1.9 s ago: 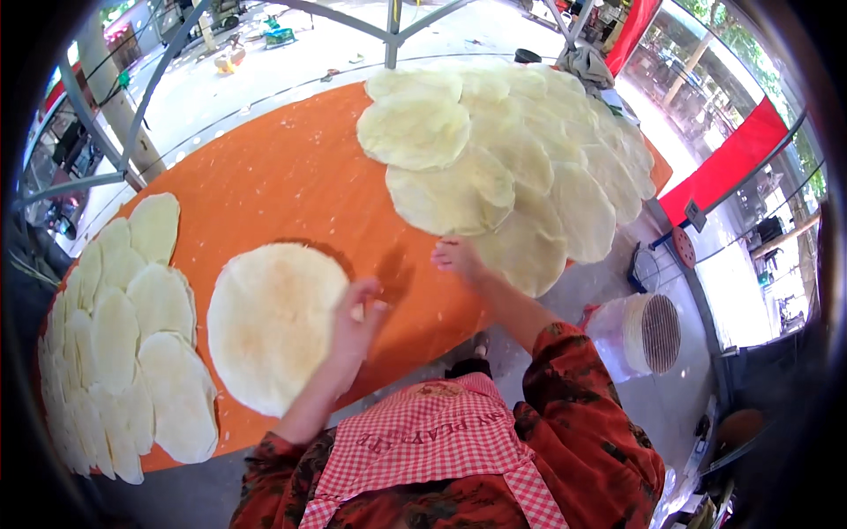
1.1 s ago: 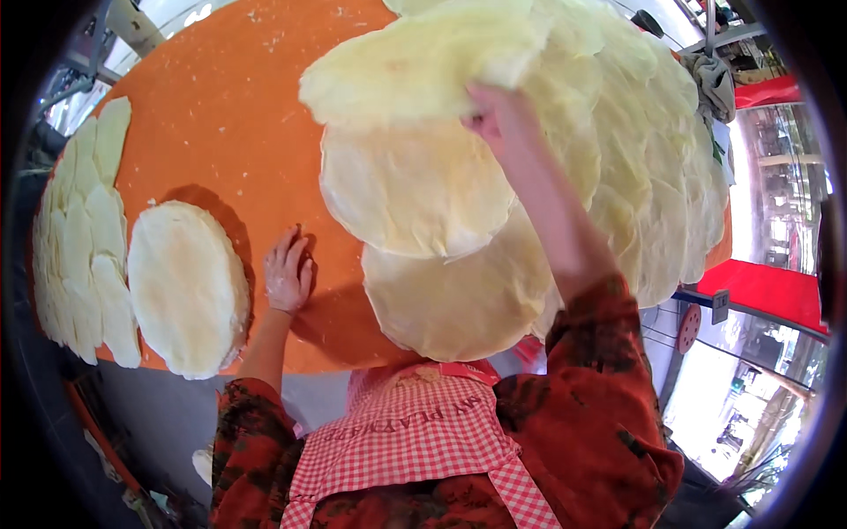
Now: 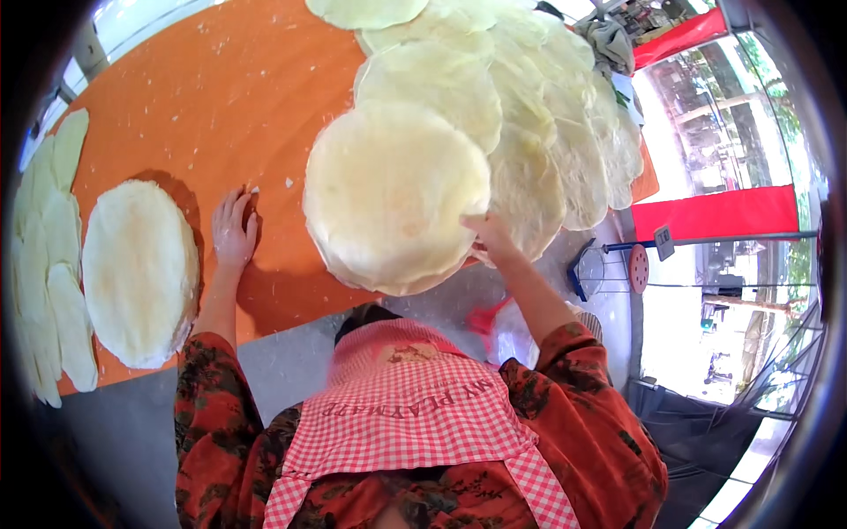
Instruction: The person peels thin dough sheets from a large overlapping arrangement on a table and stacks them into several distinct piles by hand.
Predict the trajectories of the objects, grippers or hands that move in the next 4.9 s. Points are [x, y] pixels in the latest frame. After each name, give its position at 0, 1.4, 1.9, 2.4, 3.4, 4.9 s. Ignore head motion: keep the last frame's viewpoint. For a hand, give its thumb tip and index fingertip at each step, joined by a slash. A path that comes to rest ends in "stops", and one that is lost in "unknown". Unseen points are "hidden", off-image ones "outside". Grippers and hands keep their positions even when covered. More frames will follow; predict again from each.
thin round dough sheet: [396, 192] [480, 204] [480, 204] hidden hidden hidden
thin round dough sheet: [426, 82] [412, 95] [477, 117] [485, 177] hidden hidden
thin round dough sheet: hidden [438, 22] [438, 22] [438, 22] [435, 98] [404, 171]
thin round dough sheet: [367, 9] [367, 9] [367, 9] [367, 9] [367, 9] [423, 43]
left hand: [250, 215]/[246, 195] [308, 259]/[297, 250] [303, 258]/[292, 251] [302, 256]/[292, 248] [320, 257]/[309, 249] [257, 169]/[246, 161]
right hand: [464, 218]/[461, 210] [475, 96]/[474, 98] [556, 129]/[547, 120] [556, 164]/[544, 158] [516, 161]/[512, 146] [478, 70]/[484, 70]

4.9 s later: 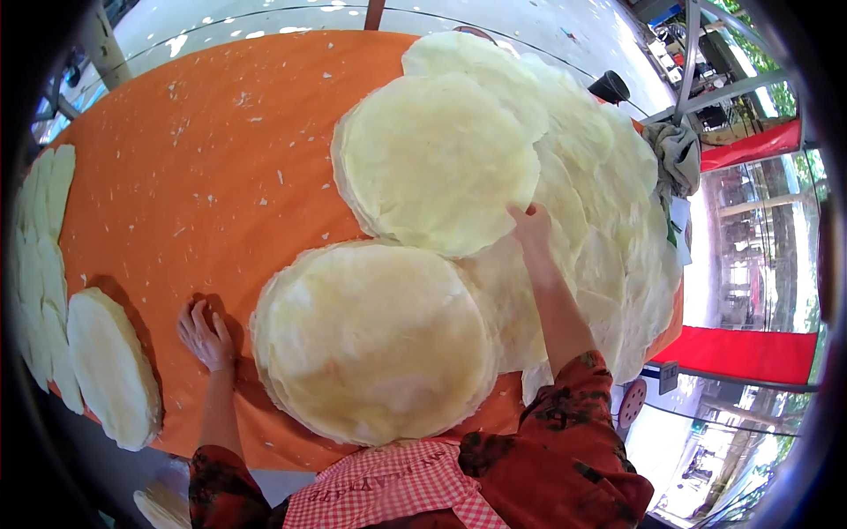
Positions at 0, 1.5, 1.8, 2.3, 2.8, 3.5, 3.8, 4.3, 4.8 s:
thin round dough sheets: [483, 66] [505, 57] [513, 217] [378, 326] [371, 339] [360, 323] [374, 298] [423, 95] [369, 320]
thin round dough sheet: [439, 163] [376, 337] [376, 337] hidden hidden hidden hidden hidden hidden
left hand: [212, 315]/[201, 302] [215, 307]/[204, 296] [222, 302]/[209, 291] [325, 455]/[338, 449] [350, 437]/[335, 406] [352, 428]/[320, 401] [362, 410]/[330, 388] [366, 411]/[337, 387] [367, 428]/[340, 395]
right hand: [507, 207]/[517, 206] [568, 60]/[568, 56] [583, 339]/[582, 310] [420, 419]/[420, 399] [408, 454]/[412, 433] [381, 437]/[380, 410] [412, 330]/[419, 329] [603, 85]/[590, 56] [429, 396]/[413, 388]

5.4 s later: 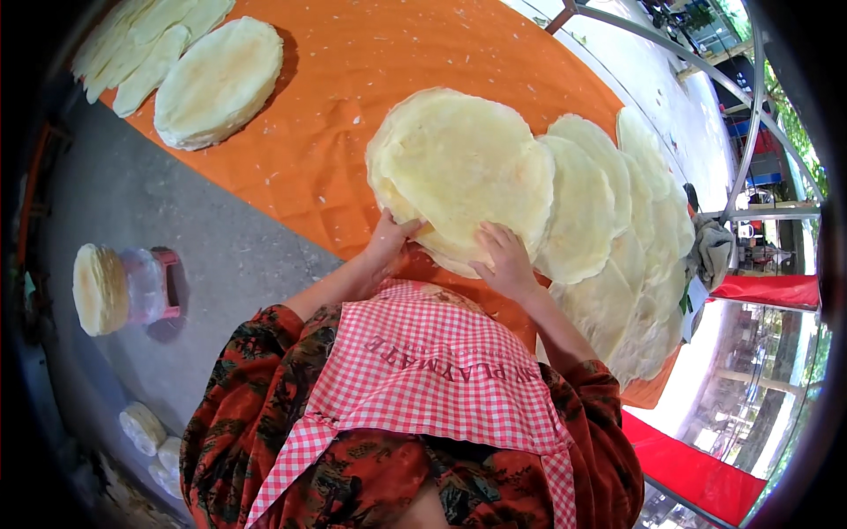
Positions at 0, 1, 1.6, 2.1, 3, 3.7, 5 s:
thin round dough sheets: [463, 175] [462, 179] [464, 173] [503, 130] [458, 168] [490, 78] [476, 171]
left hand: [425, 217]/[415, 196] [420, 227]/[416, 204] [430, 218]/[422, 204] [426, 228]/[427, 212] [400, 182]/[398, 190] [385, 206]/[377, 200] [439, 233]/[421, 203]
right hand: [485, 256]/[481, 236] [470, 239]/[467, 230] [468, 245]/[467, 217] [562, 138]/[570, 147] [436, 228]/[440, 206] [543, 125]/[539, 117] [508, 173]/[521, 173]

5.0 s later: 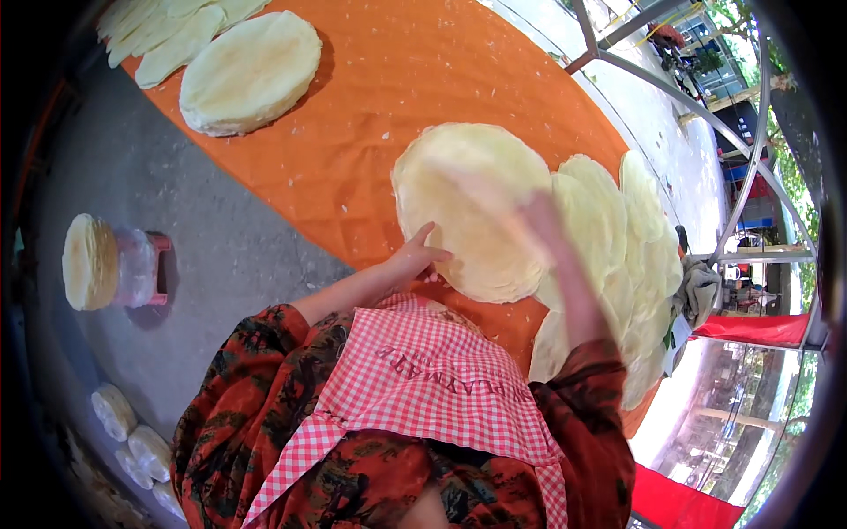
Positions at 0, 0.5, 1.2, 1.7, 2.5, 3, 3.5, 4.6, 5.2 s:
thin round dough sheets: [487, 198] [483, 202] [477, 199] [478, 198] [516, 128] [485, 207] [484, 203] [489, 211] [493, 207]
left hand: [450, 255]/[432, 224] [413, 231]/[405, 224] [428, 227]/[434, 224] [431, 224]/[441, 214] [411, 241]/[409, 233] [430, 255]/[435, 255] [444, 245]/[452, 241] [419, 235]/[408, 222] [430, 221]/[442, 222]
right hand: [517, 203]/[528, 204] [498, 242]/[489, 231] [455, 260]/[464, 242] [457, 251]/[466, 231] [566, 189]/[562, 171] [494, 252]/[486, 243] [463, 257]/[470, 246] [472, 268]/[469, 252] [462, 267]/[477, 236]

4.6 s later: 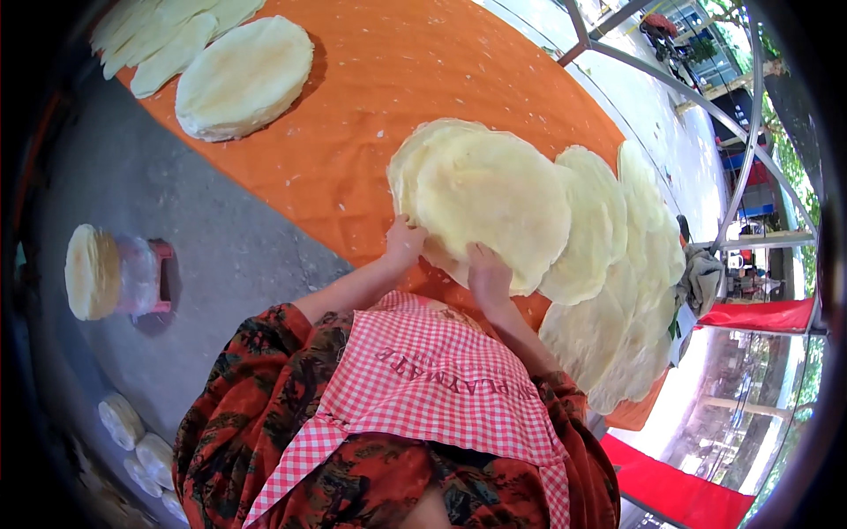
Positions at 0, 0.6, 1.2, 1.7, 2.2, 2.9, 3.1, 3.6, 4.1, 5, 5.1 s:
thin round dough sheets: [490, 205] [494, 201] [494, 203] [493, 203] [492, 204] [494, 205] [492, 204] [544, 165] [496, 211] [495, 188] [465, 214]
left hand: [420, 230]/[410, 218] [431, 216]/[443, 217] [438, 226]/[451, 227] [435, 226]/[451, 229] [449, 251]/[452, 226] [449, 256]/[452, 234] [448, 252]/[450, 236] [445, 247]/[449, 238] [441, 245]/[445, 231] [425, 201]/[430, 192] [412, 215]/[411, 209]
right hand: [474, 263]/[470, 247] [464, 261]/[478, 230] [473, 253]/[482, 231] [472, 251]/[475, 231] [472, 257]/[478, 233] [467, 259]/[471, 241] [461, 265]/[469, 239] [578, 170]/[577, 165] [473, 273]/[474, 262] [578, 187]/[568, 184] [535, 214]/[528, 219]

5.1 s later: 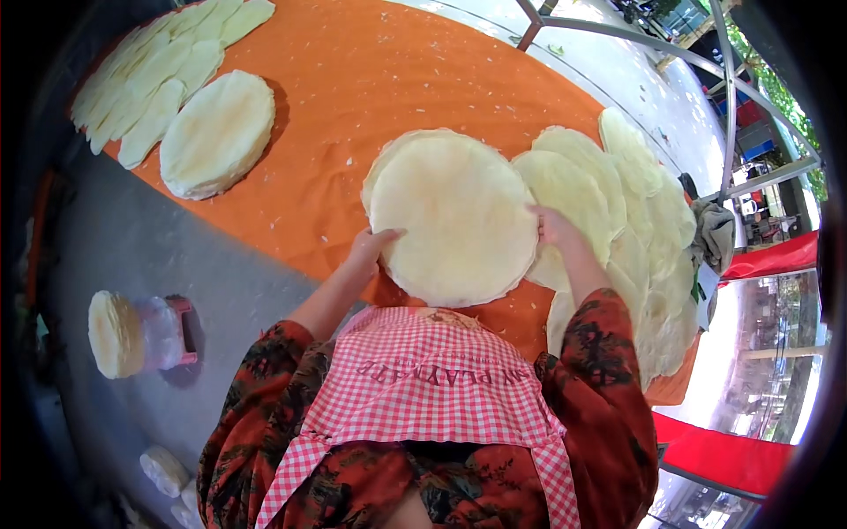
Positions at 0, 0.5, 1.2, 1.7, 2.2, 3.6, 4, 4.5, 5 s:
thin round dough sheets: [454, 221] [461, 223] [466, 226] [472, 215] [435, 152] [222, 128] [219, 128] [219, 118] [219, 118]
left hand: [399, 231]/[399, 225] [405, 230]/[401, 229] [409, 237]/[397, 227] [415, 209]/[408, 190] [353, 163]/[358, 138] [184, 172]/[181, 174] [177, 170]/[171, 168] [203, 169]/[206, 150] [359, 212]/[370, 205]
right hand: [527, 208]/[523, 214] [549, 234]/[538, 241] [532, 262]/[533, 259] [552, 258]/[542, 253] [552, 188]/[551, 171] [280, 109]/[290, 104] [273, 115]/[299, 118] [301, 188]/[312, 168] [404, 245]/[419, 231]

